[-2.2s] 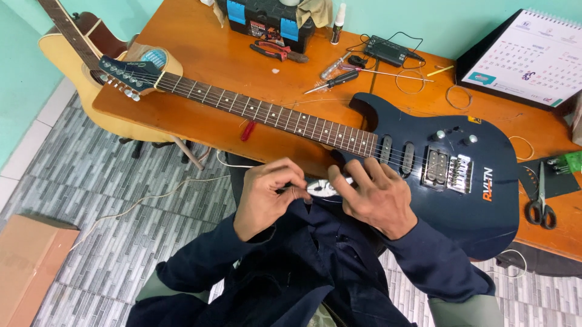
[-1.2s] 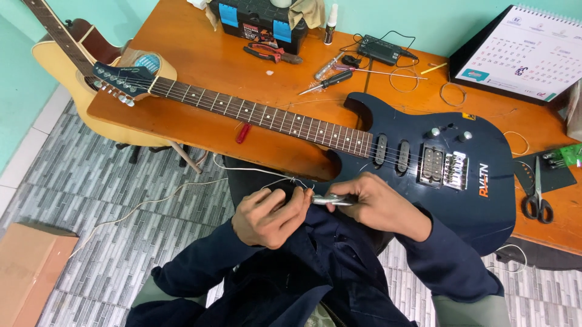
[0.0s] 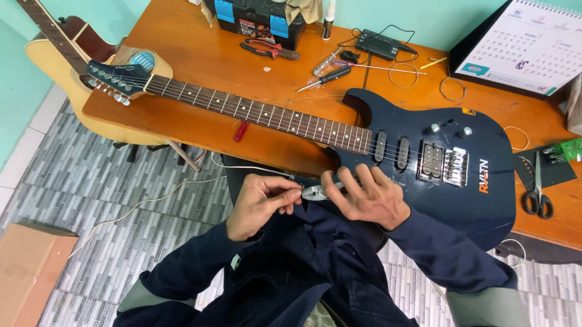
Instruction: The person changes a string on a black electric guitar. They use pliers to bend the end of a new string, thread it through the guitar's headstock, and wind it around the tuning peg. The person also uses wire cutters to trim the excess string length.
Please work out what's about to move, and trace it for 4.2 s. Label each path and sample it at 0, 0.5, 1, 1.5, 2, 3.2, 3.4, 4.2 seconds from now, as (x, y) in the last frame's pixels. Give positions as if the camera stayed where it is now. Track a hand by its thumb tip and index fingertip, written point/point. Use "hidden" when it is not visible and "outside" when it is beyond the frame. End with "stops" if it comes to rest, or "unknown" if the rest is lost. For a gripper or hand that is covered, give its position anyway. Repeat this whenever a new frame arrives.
silver slip-joint pliers: (320, 193) (327, 198) (333, 181) (345, 187) (323, 186) (323, 183) (323, 183) (320, 203)
thin metal guitar string: (301, 193) (305, 194) (318, 198) (305, 188) (302, 188) (304, 187) (305, 187) (304, 216)
left hand: (301, 192)/(304, 191) (294, 190)/(307, 189) (302, 192)/(308, 194) (301, 179)/(299, 171) (294, 180)/(301, 181) (298, 173)/(302, 177) (301, 175)/(303, 179) (299, 216)/(302, 218)
right hand: (353, 180)/(330, 173) (345, 202)/(341, 206) (359, 178)/(342, 169) (366, 182)/(334, 173) (353, 172)/(322, 159) (355, 176)/(330, 166) (353, 176)/(332, 169) (343, 191)/(327, 177)

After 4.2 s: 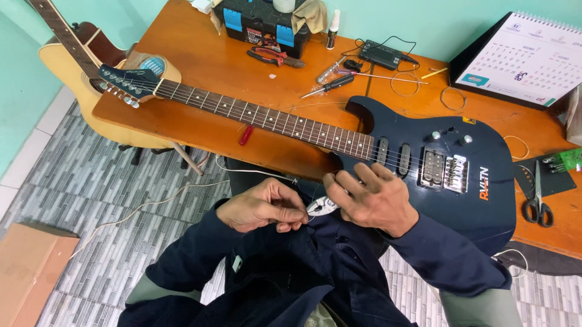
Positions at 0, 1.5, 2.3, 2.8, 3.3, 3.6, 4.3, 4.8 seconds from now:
silver slip-joint pliers: (324, 206) (298, 186) (301, 178) (292, 194) (291, 184) (294, 183) (299, 182) (295, 178)
thin metal guitar string: (308, 218) (285, 199) (286, 193) (279, 190) (275, 184) (276, 179) (277, 198) (281, 195)
left hand: (303, 218)/(306, 220) (279, 198)/(280, 196) (277, 186)/(277, 181) (276, 199)/(282, 195) (274, 190)/(275, 184) (274, 189)/(273, 180) (272, 185)/(274, 181) (278, 184)/(277, 179)
right hand: (347, 194)/(331, 180) (322, 182)/(325, 182) (322, 178)/(319, 182) (317, 164)/(305, 167) (311, 172)/(301, 167) (316, 183)/(320, 180) (323, 187)/(316, 192) (315, 165)/(308, 161)

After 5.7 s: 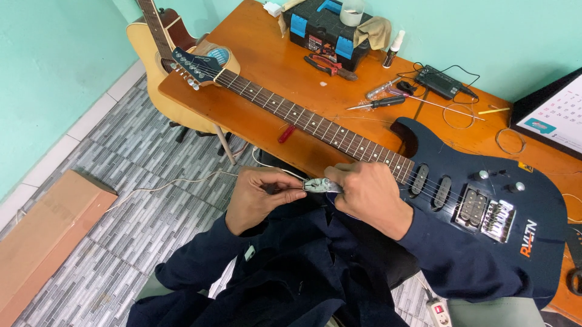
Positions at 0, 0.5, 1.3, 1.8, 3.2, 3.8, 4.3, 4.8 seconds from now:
silver slip-joint pliers: (322, 186) (323, 187) (318, 190) (310, 199) (323, 181) (320, 203) (318, 205) (316, 197)
thin metal guitar string: (304, 190) (311, 191) (303, 192) (298, 201) (307, 193) (309, 216) (303, 206) (300, 197)
left hand: (310, 195)/(305, 185) (301, 191)/(309, 187) (304, 187)/(304, 181) (298, 200)/(300, 198) (301, 185)/(306, 184) (302, 211)/(307, 208) (303, 218)/(305, 214) (301, 203)/(304, 197)
right hand: (342, 194)/(345, 191) (340, 211)/(332, 216) (347, 173)/(338, 169) (333, 178)/(328, 176) (344, 172)/(340, 173) (336, 183)/(333, 186) (332, 185)/(331, 189) (332, 185)/(338, 193)

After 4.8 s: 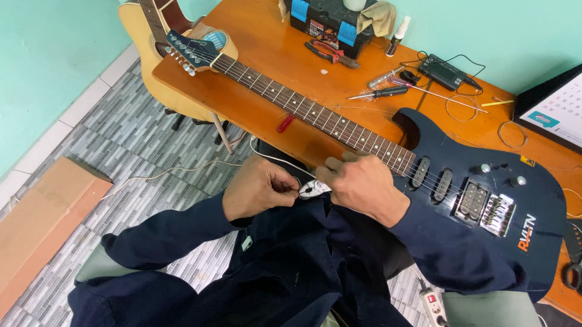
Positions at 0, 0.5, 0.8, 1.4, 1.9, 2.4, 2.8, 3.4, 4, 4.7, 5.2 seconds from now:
silver slip-joint pliers: (316, 189) (316, 185) (313, 197) (318, 183) (320, 163) (333, 156) (331, 159) (340, 152) (377, 88) (346, 86) (346, 86)
thin metal guitar string: (299, 189) (300, 193) (299, 203) (299, 184) (293, 193) (229, 129) (152, 84) (151, 50) (165, 35) (192, 37) (180, 19)
left hand: (300, 196)/(304, 189) (298, 196)/(301, 194) (298, 210)/(300, 204) (298, 191)/(290, 192) (288, 174)/(294, 170) (209, 127)/(216, 118) (147, 82)/(144, 79) (144, 44)/(141, 44) (165, 30)/(159, 28) (189, 30)/(174, 36) (181, 16)/(181, 30)
right hand: (332, 177)/(338, 185) (335, 181)/(340, 183) (331, 180)/(328, 182) (340, 187)/(342, 188) (343, 163)/(322, 151) (342, 160)/(327, 160) (343, 166)/(322, 159) (347, 162)/(334, 151) (377, 99)/(379, 86) (316, 61)/(318, 51) (179, 23)/(179, 24)

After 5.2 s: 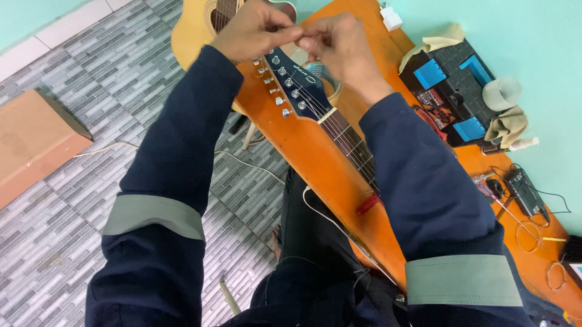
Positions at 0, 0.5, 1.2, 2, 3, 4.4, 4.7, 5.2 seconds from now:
red-handled cutting pliers: (431, 124) (431, 124) (431, 124) (431, 124) (431, 124) (404, 137) (414, 127) (521, 260)
thin metal guitar string: (301, 36) (282, 56) (256, 38) (246, 29) (233, 25) (257, 36) (280, 22) (442, 230)
left hand: (303, 32)/(294, 49) (253, 29)/(255, 32) (251, 28)/(251, 28) (245, 23)/(242, 20) (235, 20)/(231, 18) (252, 26)/(253, 26) (266, 3)/(267, 4) (394, 212)/(384, 211)
right hand: (299, 43)/(297, 42) (302, 50)/(301, 52) (417, 144)/(410, 132) outside/(496, 326) (461, 226)/(458, 214) (391, 147)/(425, 127) (406, 136)/(417, 130) (500, 259)/(463, 234)

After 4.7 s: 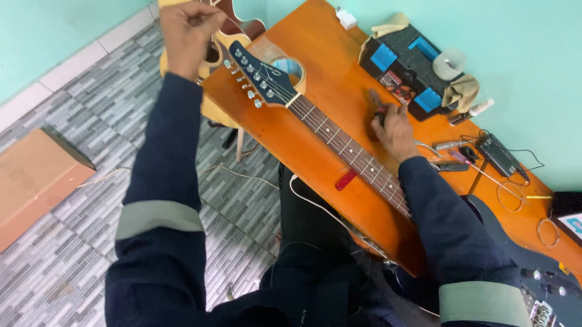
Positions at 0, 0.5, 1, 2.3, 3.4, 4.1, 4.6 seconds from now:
red-handled cutting pliers: (380, 110) (457, 183) (465, 302) (436, 277) (431, 270) (427, 267) (435, 271)
thin metal guitar string: (236, 26) (370, 154) (427, 250) (433, 236) (429, 235) (426, 232) (428, 238)
left hand: (222, 12)/(223, 12) (324, 141)/(320, 146) (423, 239)/(419, 245) (419, 250)/(412, 252) (421, 249)/(413, 253) (422, 246)/(412, 248) (424, 259)/(415, 260)
right hand: (375, 119)/(384, 113) (439, 185)/(413, 177) (437, 312)/(415, 288) (427, 295)/(410, 284) (422, 286)/(414, 286) (419, 282)/(416, 291) (399, 276)/(427, 295)

